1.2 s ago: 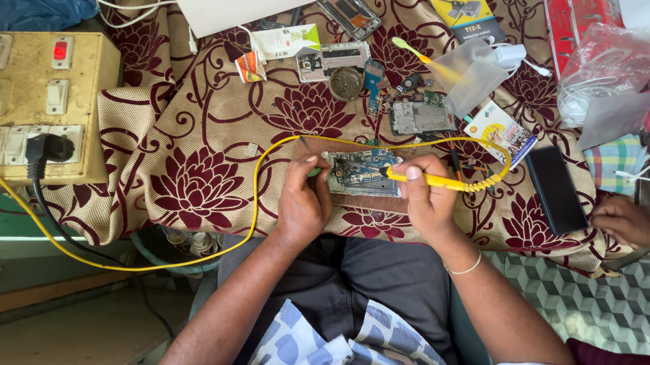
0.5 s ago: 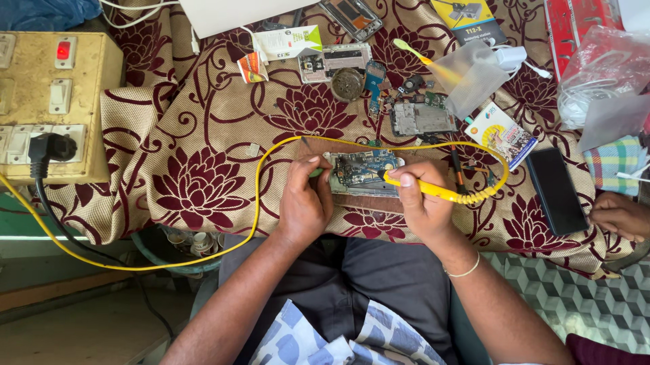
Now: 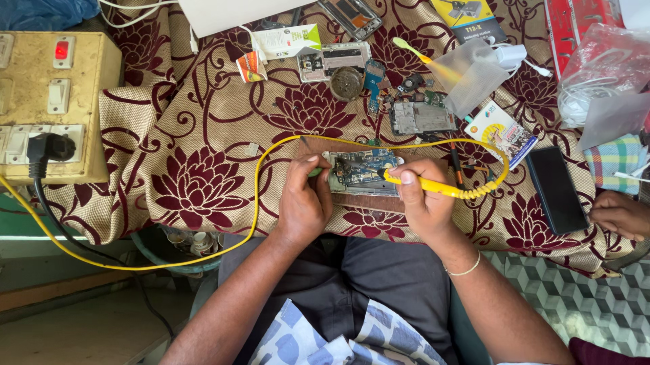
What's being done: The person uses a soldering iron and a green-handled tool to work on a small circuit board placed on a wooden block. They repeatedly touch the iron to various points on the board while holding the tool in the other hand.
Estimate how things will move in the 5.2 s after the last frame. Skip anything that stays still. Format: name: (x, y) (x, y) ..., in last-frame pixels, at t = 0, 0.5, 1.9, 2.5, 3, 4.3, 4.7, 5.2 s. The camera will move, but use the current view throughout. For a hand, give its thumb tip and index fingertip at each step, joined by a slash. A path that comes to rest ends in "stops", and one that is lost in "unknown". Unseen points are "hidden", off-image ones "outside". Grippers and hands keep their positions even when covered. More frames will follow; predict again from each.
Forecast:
yellow soldering iron: (429, 185) (431, 182) (427, 184) (426, 184) (430, 180) (449, 177) stops
left hand: (323, 171)/(315, 158) (324, 171)/(316, 157) (324, 171)/(315, 157) (323, 171)/(315, 156) (323, 171)/(313, 157) (329, 180)/(325, 180) (341, 188)/(331, 192) (328, 172)/(314, 175)
right hand: (406, 177)/(398, 174) (407, 173)/(399, 173) (407, 174)/(397, 174) (405, 174)/(396, 173) (409, 171)/(400, 172) (438, 166)/(424, 172) stops

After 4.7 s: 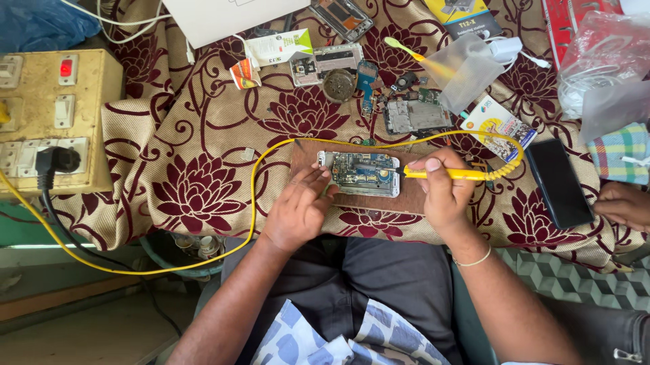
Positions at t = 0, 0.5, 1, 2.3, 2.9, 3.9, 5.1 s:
yellow soldering iron: (447, 173) (446, 173) (447, 174) (446, 172) (448, 172) (440, 176) (437, 161)
green-handled tool: hidden (314, 172) (290, 173) (288, 171) (287, 168) (301, 161) (301, 160)
left hand: (336, 191)/(324, 195) (322, 175)/(308, 179) (310, 167)/(293, 165) (298, 157)/(282, 161) (307, 157)/(296, 155) (312, 159)/(311, 155) (311, 159)/(312, 154)
right hand: (433, 162)/(423, 170) (432, 161)/(422, 170) (433, 162)/(422, 171) (432, 160)/(422, 168) (432, 160)/(420, 168) (426, 161)/(414, 169) (420, 147)/(408, 157)

